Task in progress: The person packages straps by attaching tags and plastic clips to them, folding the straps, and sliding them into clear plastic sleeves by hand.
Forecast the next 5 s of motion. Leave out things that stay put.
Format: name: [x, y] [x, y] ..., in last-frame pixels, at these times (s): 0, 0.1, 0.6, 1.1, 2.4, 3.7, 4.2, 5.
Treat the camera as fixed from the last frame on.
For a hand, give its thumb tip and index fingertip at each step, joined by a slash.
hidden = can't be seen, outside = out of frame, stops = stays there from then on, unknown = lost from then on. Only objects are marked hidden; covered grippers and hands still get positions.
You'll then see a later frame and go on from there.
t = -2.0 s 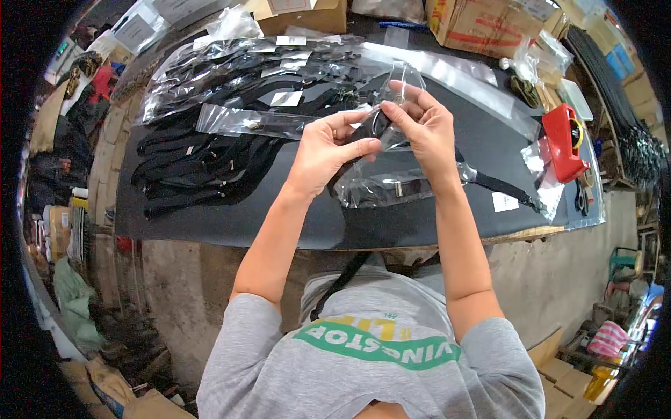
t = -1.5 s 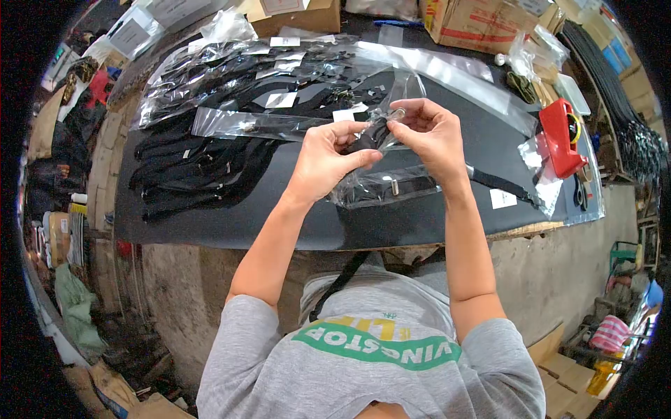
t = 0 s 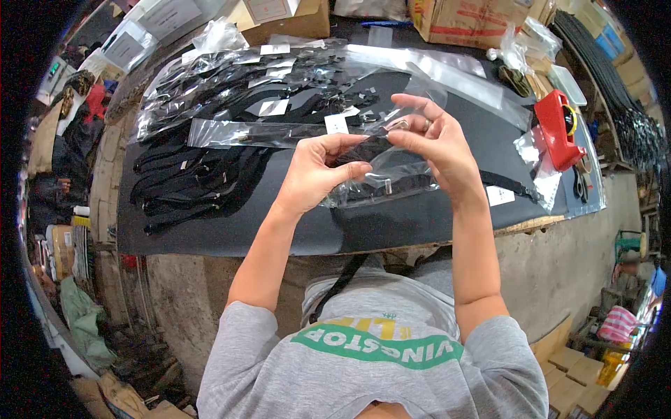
black Y-shaped strap with white tag: [482, 177] [483, 178] [486, 179] [473, 175] [489, 178] [460, 171] stops
long clear plastic sleeve: [369, 189] [368, 190] [370, 191] [363, 191] [360, 191] [348, 194] [349, 198] [351, 199]
left hand: [367, 170]/[365, 142] [367, 171]/[365, 143] [371, 178]/[371, 155] [371, 161]/[374, 119] [372, 134]/[378, 121] [358, 116]/[375, 115] [359, 126]/[375, 112] [354, 140]/[360, 99]
right hand: [394, 138]/[395, 101] [392, 143]/[393, 105] [392, 149]/[388, 110] [379, 149]/[380, 117] [410, 81]/[392, 74] [353, 145]/[351, 120] [364, 166]/[354, 126] [366, 126]/[368, 129]

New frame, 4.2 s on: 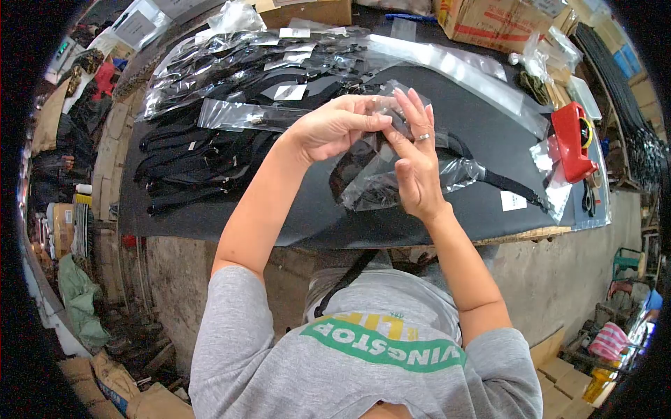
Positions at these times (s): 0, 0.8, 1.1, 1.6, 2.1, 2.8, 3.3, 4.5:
black Y-shaped strap with white tag: [483, 175] [484, 175] [486, 177] [489, 178] [496, 176] stops
long clear plastic sleeve: [369, 193] [370, 194] [373, 193] [381, 192] [391, 188] [405, 191] [410, 188] [413, 191]
left hand: [386, 119]/[401, 106] [379, 133]/[386, 91] [342, 169]/[356, 145] [400, 120]/[390, 119] [406, 122]/[393, 121] [391, 118]/[384, 115] [391, 121]/[384, 117] [384, 109]/[379, 105]
right hand: [390, 161]/[380, 119] [393, 119]/[394, 123] [408, 111]/[408, 115] [410, 110]/[411, 117] [413, 117]/[414, 124] [597, 159]/[594, 166] [600, 160]/[595, 161] [593, 171]/[591, 169]

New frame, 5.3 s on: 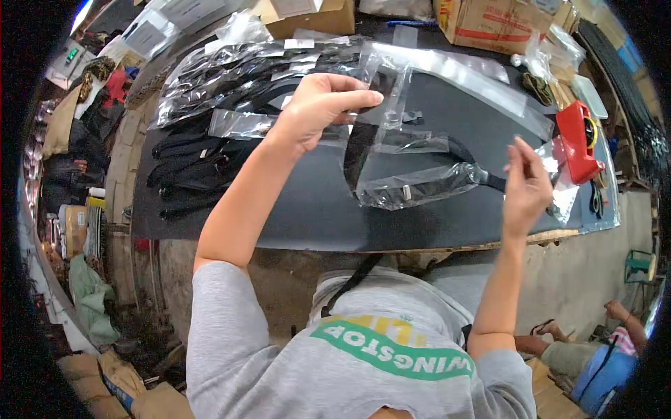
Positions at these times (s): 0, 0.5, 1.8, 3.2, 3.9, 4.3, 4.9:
black Y-shaped strap with white tag: [484, 178] [484, 179] [485, 179] [485, 178] [476, 178] [470, 177] [470, 180]
long clear plastic sleeve: [386, 193] [385, 193] [384, 195] [387, 193] [369, 201] [354, 200] [354, 200]
long clear plastic sleeve: [335, 134] [335, 134] [335, 134] [335, 134] [335, 134] [344, 125] [334, 113]
left hand: [377, 98]/[372, 100] [372, 96]/[367, 97] [380, 102]/[376, 96] [360, 101]/[361, 99] [261, 202]/[265, 186] [216, 217]/[228, 201] [266, 102]/[277, 93]
right hand: [516, 151]/[518, 140] [369, 135]/[416, 96] [376, 123]/[410, 108] [369, 111]/[392, 84] [330, 135]/[327, 109] [300, 143]/[279, 114] [304, 127]/[296, 117]

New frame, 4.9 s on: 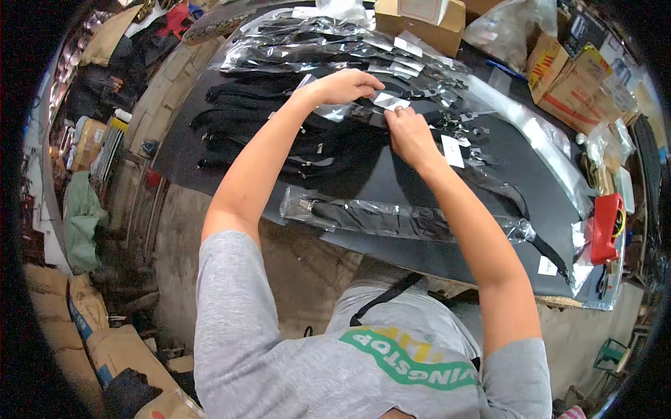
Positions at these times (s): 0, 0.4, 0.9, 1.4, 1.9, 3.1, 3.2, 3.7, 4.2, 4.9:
black Y-shaped strap with white tag: [533, 238] [537, 238] [534, 237] [554, 254] [546, 244] [539, 239] stops
long clear plastic sleeve: [404, 124] [421, 97] [577, 112] [564, 148] [531, 157] [458, 185] stops
left hand: [371, 92]/[383, 88] [409, 72]/[402, 91] [530, 78]/[541, 93] [581, 130]/[583, 106] [528, 90]/[532, 87] unknown
right hand: [396, 132]/[392, 119] [432, 105]/[423, 81] [568, 120]/[567, 100] [554, 124]/[542, 112] [517, 164]/[537, 128] [634, 307]/[642, 308] unknown

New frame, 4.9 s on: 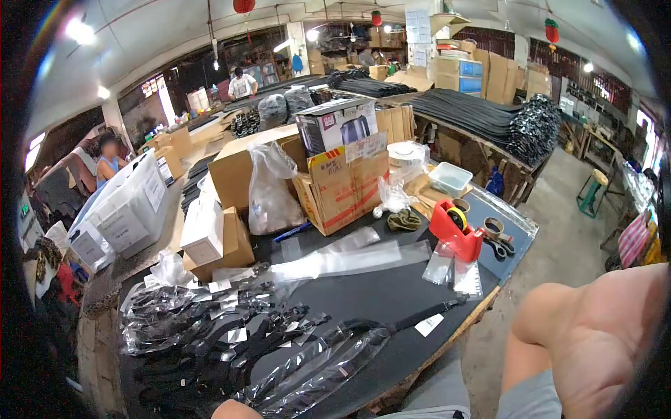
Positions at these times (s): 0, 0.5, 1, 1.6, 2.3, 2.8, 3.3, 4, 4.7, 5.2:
long clear plastic sleeve: [327, 381] [327, 381] [327, 381] [327, 381] [327, 381] [327, 381] [330, 378] [335, 385] [338, 389] [352, 383]
long clear plastic sleeve: [289, 367] [289, 367] [289, 367] [289, 367] [289, 367] [289, 367] [289, 367] [289, 367] [306, 361] [336, 353]
right hand: [599, 362]/[622, 358] [597, 361]/[620, 352] [586, 356]/[610, 345] [535, 358]/[545, 349] [399, 333]/[398, 325] [409, 339]/[407, 331] [391, 341]/[388, 346] [395, 329]/[399, 338] [397, 323]/[402, 330] [404, 320]/[415, 326]

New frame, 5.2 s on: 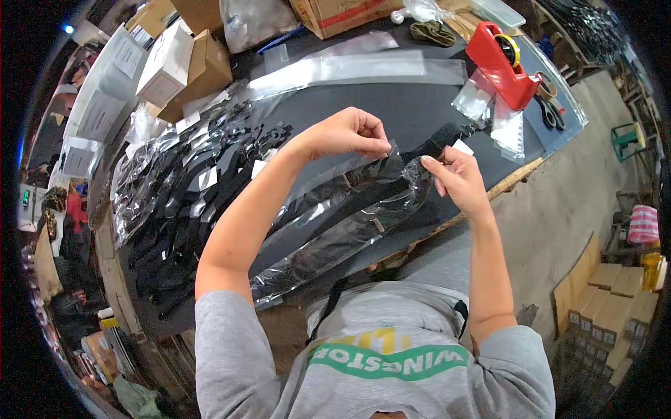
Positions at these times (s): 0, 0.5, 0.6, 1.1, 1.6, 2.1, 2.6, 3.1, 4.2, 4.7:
black Y-shaped strap with white tag: [421, 154] [428, 157] [427, 158] [438, 162] [441, 165] [440, 167] [440, 168] [455, 171] stops
long clear plastic sleeve: [342, 239] [350, 240] [350, 239] [349, 242] [350, 248] [349, 249] [348, 250] [354, 251] stops
long clear plastic sleeve: [310, 201] [335, 195] [337, 194] [353, 198] [359, 203] [355, 207] [367, 200] [394, 216] [398, 230] [395, 238]
left hand: [389, 149]/[383, 151] [396, 157]/[388, 159] [398, 154]/[390, 157] [406, 156]/[398, 157] [409, 163]/[402, 165] [409, 168]/[400, 169] [421, 163]/[412, 164] [429, 161]/[424, 161] [430, 165]/[428, 161] [430, 167]/[433, 159]
right hand: [424, 159]/[438, 173] [432, 160]/[442, 176] [429, 160]/[440, 174] [429, 167]/[442, 183] [427, 174]/[434, 186] [424, 175]/[428, 185] [424, 180]/[426, 185] [434, 178]/[430, 178] [431, 180]/[434, 185] [427, 177]/[431, 185]

